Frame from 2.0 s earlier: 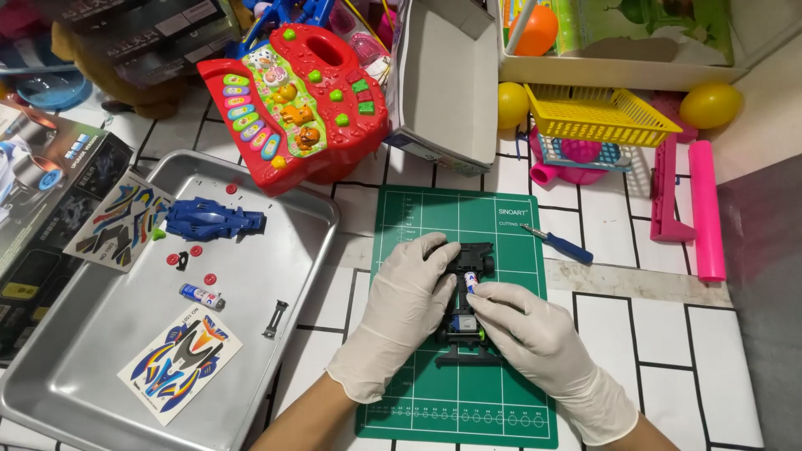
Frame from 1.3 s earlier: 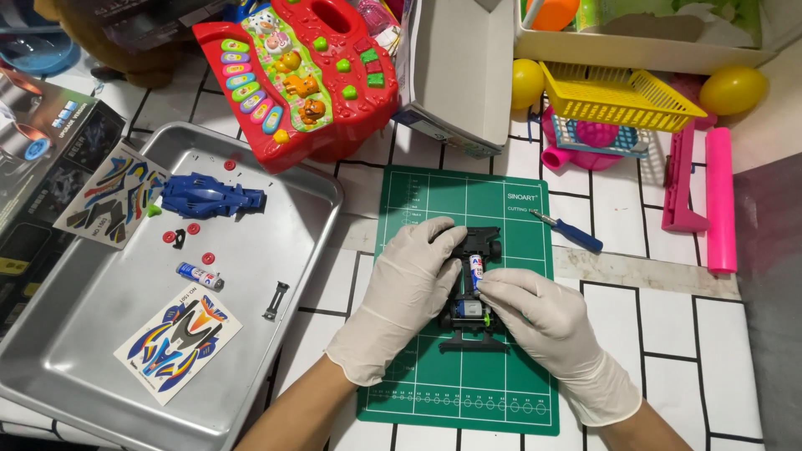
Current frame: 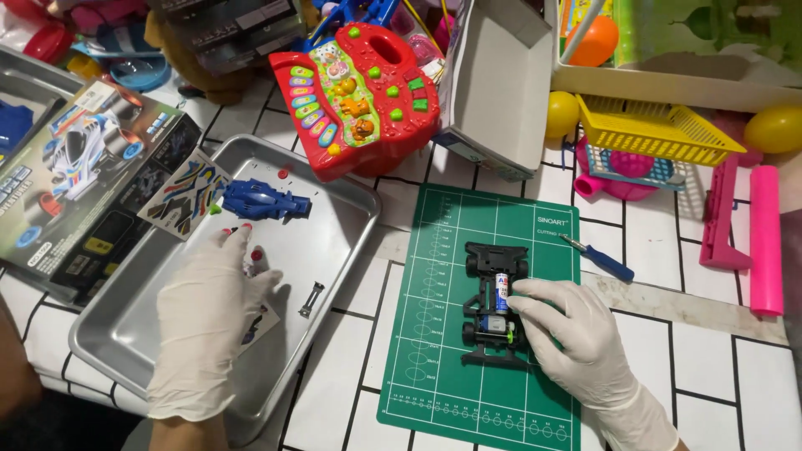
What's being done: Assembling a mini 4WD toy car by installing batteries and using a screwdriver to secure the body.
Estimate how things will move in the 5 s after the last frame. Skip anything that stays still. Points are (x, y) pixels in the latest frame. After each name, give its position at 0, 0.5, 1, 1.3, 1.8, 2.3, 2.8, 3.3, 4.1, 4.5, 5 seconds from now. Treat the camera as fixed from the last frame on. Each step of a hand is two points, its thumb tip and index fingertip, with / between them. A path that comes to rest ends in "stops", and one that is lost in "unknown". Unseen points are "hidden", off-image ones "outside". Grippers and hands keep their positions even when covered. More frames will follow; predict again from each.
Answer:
blue and white AA battery: (279, 264) (311, 260) (501, 298) (498, 288) (490, 289) (485, 293) (486, 294) (487, 293) (488, 289) (488, 289) (493, 283)
left hand: (277, 278)/(247, 228) (325, 276)/(307, 229) (507, 324)/(504, 275) (500, 328)/(493, 263) (475, 310)/(478, 289) (474, 310)/(476, 295) (473, 308)/(476, 299) (471, 310)/(475, 303) (470, 309)/(475, 290) (475, 308)/(480, 289) (511, 307)/(490, 266)
right hand: (524, 311)/(513, 299) (539, 301)/(527, 294) (506, 329)/(501, 310) (503, 319)/(493, 301) (502, 308)/(494, 293) (498, 310)/(483, 295) (493, 309)/(488, 293) (492, 300)/(485, 299) (535, 286)/(525, 276) (522, 308)/(520, 291) (526, 305)/(538, 291)

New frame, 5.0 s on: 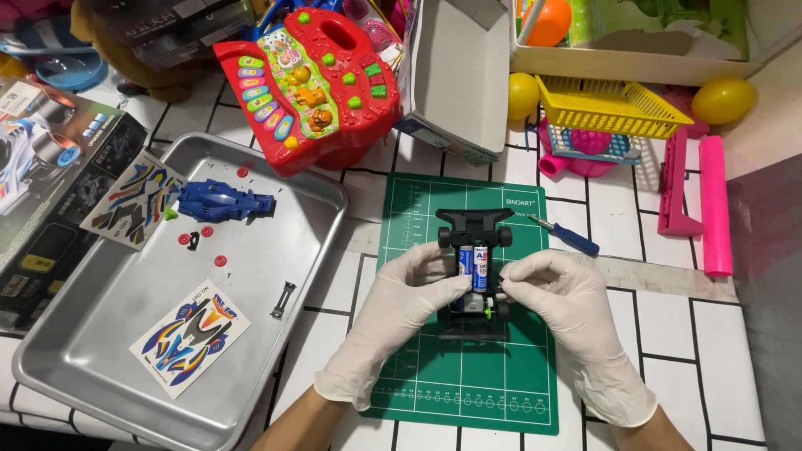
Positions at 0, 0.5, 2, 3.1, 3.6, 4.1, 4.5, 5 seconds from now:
blue and white AA battery: (480, 267) (468, 275) (490, 296) (496, 302) (482, 279) (487, 289) (492, 295) (487, 303)
blue and white AA battery: (465, 266) (453, 274) (476, 294) (482, 298) (469, 280) (476, 290) (474, 302) (474, 302)
black toy car chassis: (472, 278) (463, 283) (482, 305) (488, 308) (475, 287) (480, 299) (478, 303) (476, 312)
left hand: (484, 288)/(462, 249) (483, 293)/(473, 273) (504, 317)/(495, 301) (506, 325)/(499, 307) (482, 311)/(484, 270) (486, 319)/(494, 292) (475, 321)/(474, 279) (477, 327)/(476, 268)
right hand: (499, 285)/(509, 270) (487, 293)/(497, 279) (506, 280)/(505, 229) (511, 274)/(492, 237) (509, 281)/(526, 243) (489, 293)/(491, 243) (493, 292)/(490, 259) (490, 301)/(493, 281)

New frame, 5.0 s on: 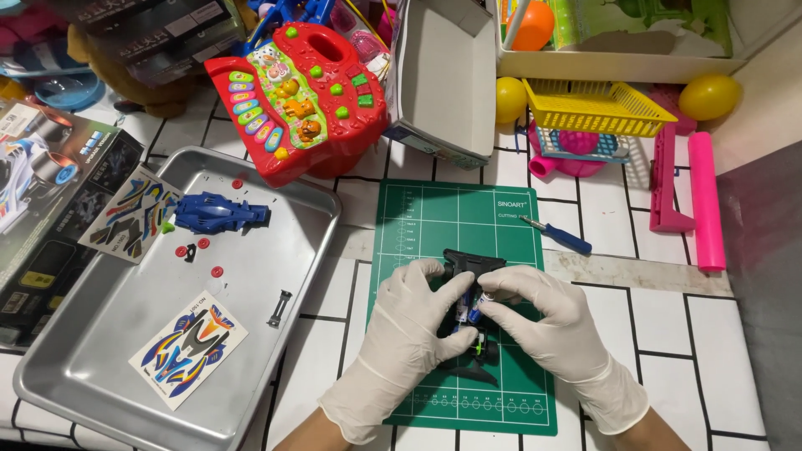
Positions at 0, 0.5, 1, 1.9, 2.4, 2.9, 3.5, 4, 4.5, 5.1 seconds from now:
blue and white AA battery: (479, 307) (477, 305) (480, 307) hidden hidden hidden (173, 278) stops
blue and white AA battery: (462, 308) (462, 308) (464, 321) hidden hidden hidden (146, 261) stops
black toy car chassis: (469, 317) (464, 328) stops
black plastic retaining bar: (279, 308) (279, 308) (279, 308) (279, 308) (279, 308) (279, 308) (283, 299) (276, 304) (274, 300) (463, 314)
left hand: (471, 332)/(467, 273) (473, 348)/(462, 295) (471, 346)/(468, 308) (432, 303)/(423, 285) (172, 283)/(156, 258) (188, 284)/(171, 254) (256, 314)/(290, 280) (278, 309)/(278, 308) (271, 289)/(279, 281) (456, 317)/(465, 307)
right hand: (481, 305)/(483, 285) (478, 298)/(479, 281) (483, 301)/(479, 282) (516, 293)/(507, 277) (505, 302)/(488, 295) (506, 301)/(494, 295) (515, 296)/(502, 289) (513, 295)/(499, 289) (512, 296)/(498, 288) (485, 333)/(474, 314)

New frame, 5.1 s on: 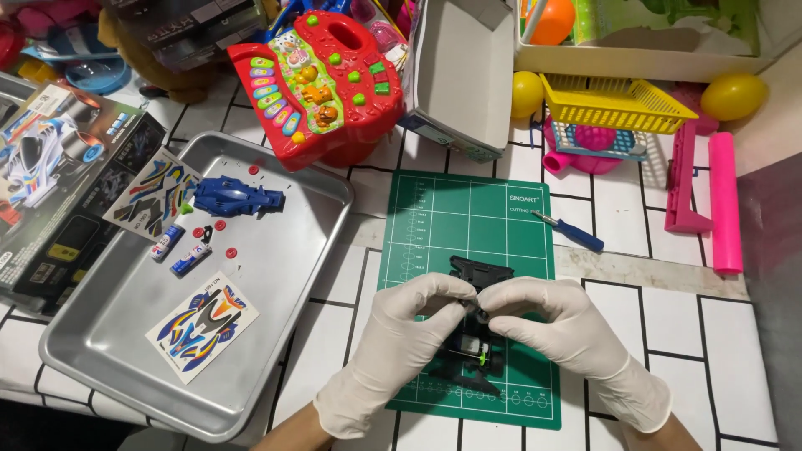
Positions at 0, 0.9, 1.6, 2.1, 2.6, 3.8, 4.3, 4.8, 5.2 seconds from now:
black toy car chassis: (472, 326) (477, 308) stops
left hand: (464, 308)/(473, 298) (479, 333)/(464, 271) (475, 330)/(466, 282) (472, 328)/(469, 286) (474, 328)/(469, 287) (471, 328)/(471, 286) (455, 322)/(450, 273) (211, 233)/(219, 175) (213, 223)/(248, 178)
right hand: (492, 325)/(482, 306) (499, 297)/(491, 292) (496, 297)/(484, 292) (496, 299)/(492, 295) (501, 301)/(492, 297) (494, 307)/(486, 290) (493, 306)/(486, 288) (494, 299)/(488, 282) (499, 298)/(487, 286)

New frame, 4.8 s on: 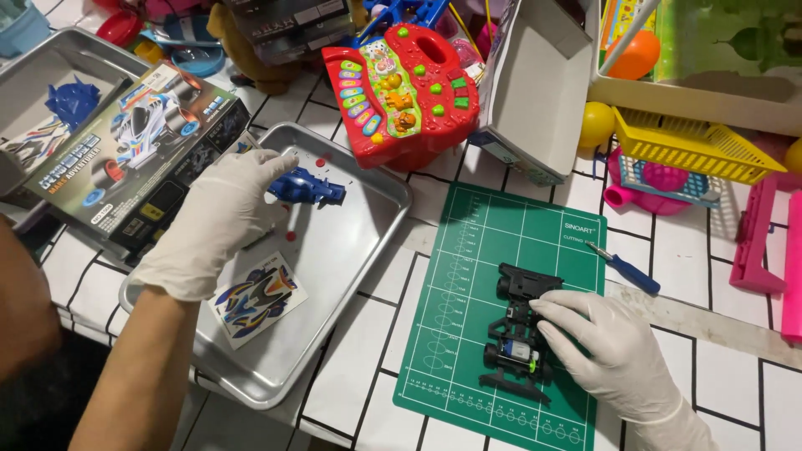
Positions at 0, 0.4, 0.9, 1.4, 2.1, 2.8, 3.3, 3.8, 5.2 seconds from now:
blue toy car body shell: (302, 188) (300, 189) (277, 165) (407, 269) (516, 336) (548, 295) (539, 329) (535, 333) (530, 326)
left hand: (280, 215)/(297, 163) (280, 206)/(317, 169) (279, 196)/(288, 153) (426, 318)/(430, 245) (529, 361)/(521, 323) (518, 324)/(528, 275) (516, 377)/(526, 308) (519, 379)/(519, 313) (510, 370)/(511, 307)
right hand: (544, 322)/(539, 305) (549, 323)/(539, 309) (552, 321)/(542, 306) (551, 327)/(549, 303) (523, 356)/(531, 321) (562, 325)/(584, 271) (560, 336)/(572, 268) (552, 334)/(543, 296) (545, 382)/(538, 295)

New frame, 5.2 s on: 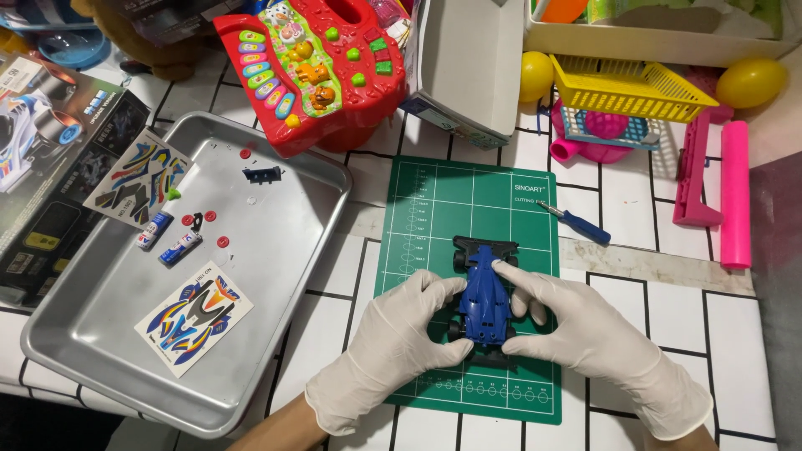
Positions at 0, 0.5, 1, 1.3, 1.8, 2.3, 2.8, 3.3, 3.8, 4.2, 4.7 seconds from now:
small black plastic latch: (197, 222) (197, 222) (197, 222) (197, 222) (197, 222) (197, 222) (197, 222) (197, 222) (200, 214) (343, 271) hidden
left hand: (470, 345)/(464, 282) (469, 344)/(462, 281) (469, 339)/(462, 281) (469, 340)/(462, 282) (468, 347)/(461, 283) (460, 347)/(451, 275) (319, 272)/(313, 222) (192, 238)/(183, 208) (193, 222)/(195, 211) (338, 280)/(353, 256) (477, 335)/(485, 255)
right hand: (505, 350)/(491, 263) (501, 342)/(490, 265) (500, 339)/(490, 261) (501, 339)/(490, 261) (504, 342)/(493, 264) (514, 325)/(502, 261) (523, 304)/(508, 265) (521, 304)/(506, 270) (524, 299)/(512, 272) (516, 310)/(506, 286) (497, 337)/(485, 323)

